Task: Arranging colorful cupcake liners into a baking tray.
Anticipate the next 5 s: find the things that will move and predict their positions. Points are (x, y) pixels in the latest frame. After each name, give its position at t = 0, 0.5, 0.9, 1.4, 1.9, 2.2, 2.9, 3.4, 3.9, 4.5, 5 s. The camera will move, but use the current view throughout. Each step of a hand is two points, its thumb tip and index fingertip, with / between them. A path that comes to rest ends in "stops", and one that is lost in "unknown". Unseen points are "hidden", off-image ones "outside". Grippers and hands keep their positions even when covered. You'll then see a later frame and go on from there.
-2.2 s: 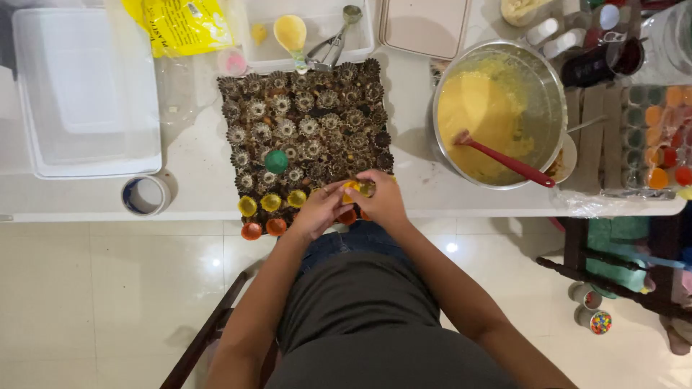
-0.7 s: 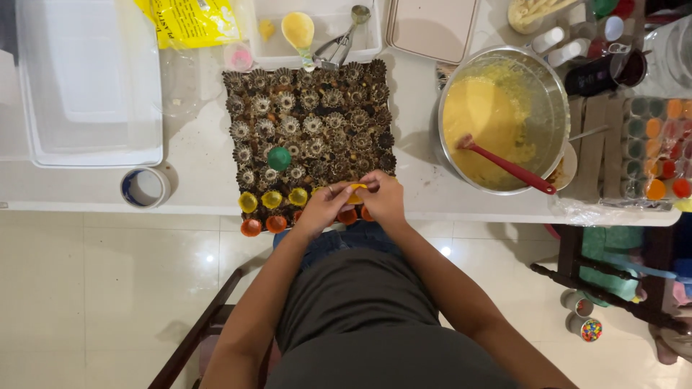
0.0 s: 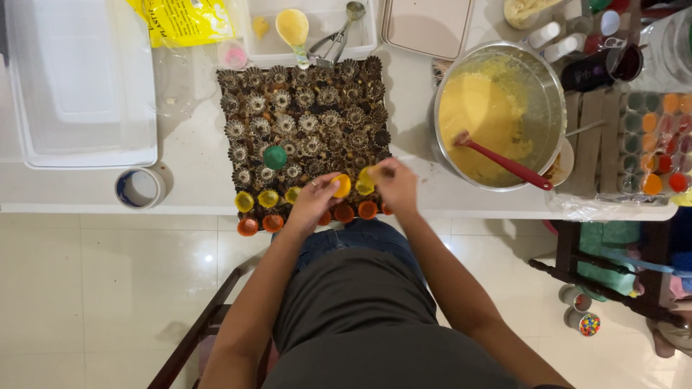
stack of yellow cupcake liners: (341, 186) (336, 187) (337, 188) (340, 187) (349, 188) (349, 185) (374, 165) (397, 175) (400, 177) stops
yellow cupcake liner: (368, 176) (387, 159) stops
left hand: (337, 181)/(341, 176) (330, 182)/(336, 175) (330, 183)/(336, 177) (332, 181)/(339, 176) (339, 183)/(347, 178) (338, 183)/(345, 178) (334, 165)/(329, 155) (332, 159)/(332, 151) (339, 168)/(334, 149) (341, 164)/(336, 151) (332, 153)/(334, 154)
right hand: (370, 170)/(374, 169) (385, 159)/(397, 154) (383, 161)/(397, 149) (376, 160)/(382, 158) (352, 185)/(356, 179) (354, 181)/(356, 177) (382, 162)/(384, 155) (405, 173)/(408, 168) (408, 174)/(412, 170) stops

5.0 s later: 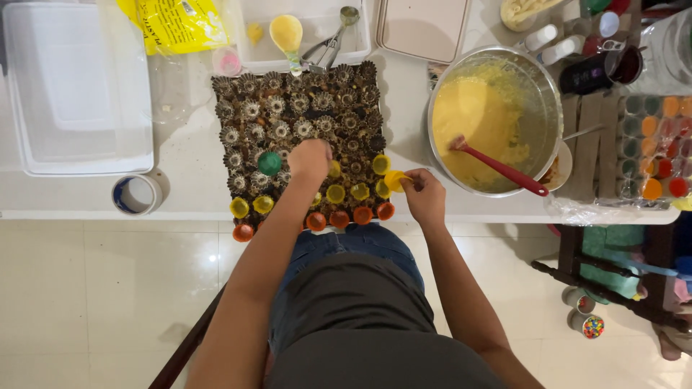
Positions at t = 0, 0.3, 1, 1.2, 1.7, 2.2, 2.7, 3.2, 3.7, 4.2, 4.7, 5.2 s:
stack of yellow cupcake liners: (395, 180) (396, 180) (393, 180) (395, 180) (367, 188) (315, 190) (312, 195) (314, 194) (321, 194) (319, 193) (284, 196) (288, 193)
yellow cupcake liner: (334, 169) (337, 166) (333, 170) (332, 172) (320, 176) stops
left hand: (324, 159)/(326, 160) (328, 162)/(324, 159) (328, 171)/(323, 162) (331, 171)/(323, 162) (367, 188)/(361, 165) (319, 189)/(320, 179) (317, 195)/(318, 185) (317, 192)/(319, 183) (311, 187)/(322, 179) (312, 194)/(317, 179) (274, 194)/(276, 180) (285, 189)/(285, 177)
right hand: (403, 180)/(407, 175) (403, 179)/(408, 175) (402, 180)/(406, 176) (403, 179)/(406, 174) (375, 182)/(377, 176) (360, 168)/(361, 165) (358, 168)/(356, 168) (359, 169)/(360, 153) (327, 192)/(331, 184) (327, 186)/(321, 179) (307, 174)/(308, 169) (319, 172)/(315, 172)

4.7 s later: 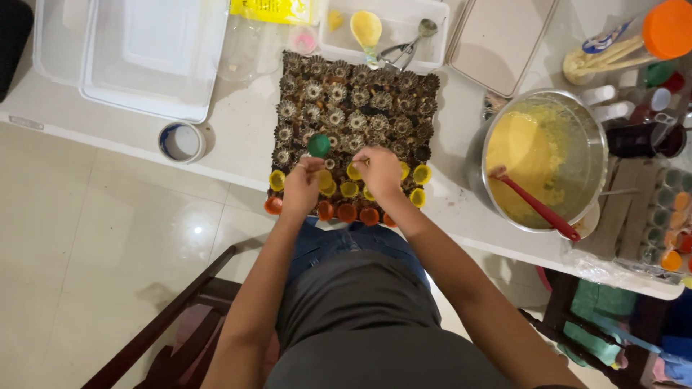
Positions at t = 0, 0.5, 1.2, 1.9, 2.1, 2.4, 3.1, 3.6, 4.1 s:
stack of yellow cupcake liners: (323, 179) (333, 176) (334, 169) (336, 169) (337, 170) (337, 159) (339, 166) stops
left hand: (314, 175)/(319, 162) (331, 172)/(333, 161) (322, 157)/(335, 132) (314, 152)/(317, 140) (308, 153)/(312, 142) (308, 162)/(310, 156) (325, 182)/(334, 166) (322, 184)/(334, 172) (305, 172)/(316, 161)
right hand: (353, 163)/(356, 159) (360, 165)/(357, 164) (361, 171)/(359, 168) (341, 178)/(339, 171) (334, 181)/(339, 172) (344, 168)/(344, 166) (351, 177)/(345, 172) stops

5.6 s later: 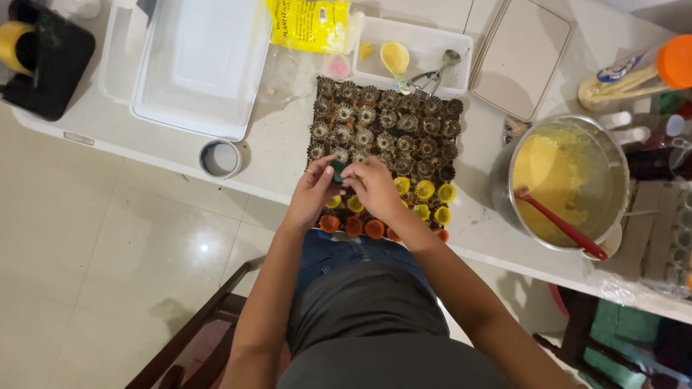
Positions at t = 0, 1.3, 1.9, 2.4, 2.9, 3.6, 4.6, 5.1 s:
stack of green cupcake liners: (337, 170) (282, 178) (283, 180) (296, 179) (296, 183) (291, 184) (280, 176) (279, 182)
left hand: (329, 168)/(337, 157) (295, 177)/(293, 171) (291, 175)/(292, 170) (288, 164)/(307, 166) (286, 169)/(302, 168) (284, 169)/(293, 169) (270, 165)/(285, 160) (270, 171)/(284, 166)
right hand: (346, 182)/(345, 174) (334, 183)/(332, 177) (328, 185)/(334, 177) (299, 194)/(298, 180) (300, 200)/(303, 196) (311, 178)/(313, 175) (318, 187)/(316, 183) (324, 188)/(321, 179)

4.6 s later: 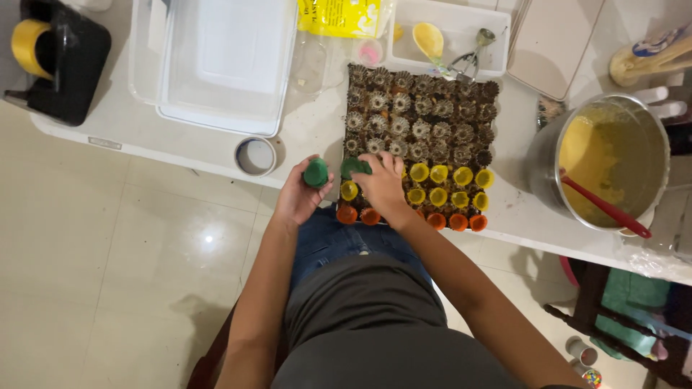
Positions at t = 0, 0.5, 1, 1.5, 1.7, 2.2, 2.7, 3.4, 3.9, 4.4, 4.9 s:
stack of green cupcake liners: (315, 173) (314, 180) (316, 178) (316, 177) (321, 178) (320, 183) (313, 183) (311, 188) (312, 186) (317, 186) (320, 182)
left hand: (304, 162)/(317, 156) (304, 169)/(316, 162) (307, 167)/(319, 162) (306, 165)/(320, 161) (311, 165)/(327, 162) (314, 169)/(327, 165) (304, 170)/(315, 167) (300, 174)/(312, 170) (301, 172)/(313, 168) (305, 172)/(318, 168) (306, 171)/(324, 169)
right hand: (354, 182)/(351, 179) (357, 182)/(352, 173) (358, 174)/(351, 167) (368, 176)/(347, 165) (322, 198)/(326, 176) (325, 196)/(326, 192) (359, 148)/(362, 138) (366, 158)/(357, 154) (363, 159)/(353, 153) (366, 158)/(353, 150) (329, 193)/(327, 176)

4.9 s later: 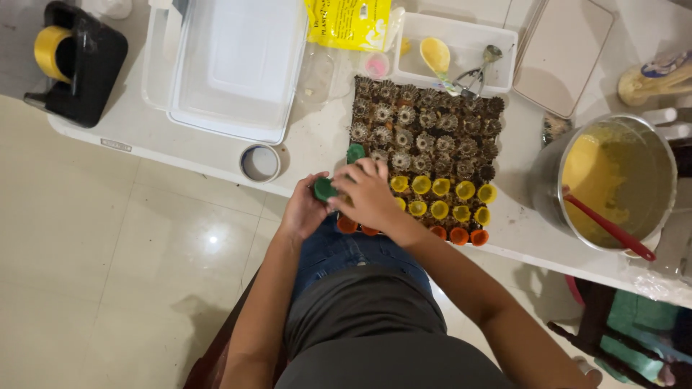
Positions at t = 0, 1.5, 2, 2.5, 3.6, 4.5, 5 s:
stack of green cupcake liners: (323, 189) (322, 198) (322, 194) (325, 194) (323, 194) (337, 191) (339, 191)
left hand: (310, 177)/(328, 175) (313, 183)/(327, 181) (313, 180)/(327, 178) (315, 180)/(329, 177) (313, 180)/(329, 178) (328, 181)/(343, 177) (329, 179)/(346, 175)
right hand: (332, 200)/(331, 183) (383, 167)/(375, 159) (402, 163)/(380, 159) (396, 170)/(378, 166) (398, 171)/(376, 165) (337, 208)/(339, 196) (341, 204)/(341, 198)

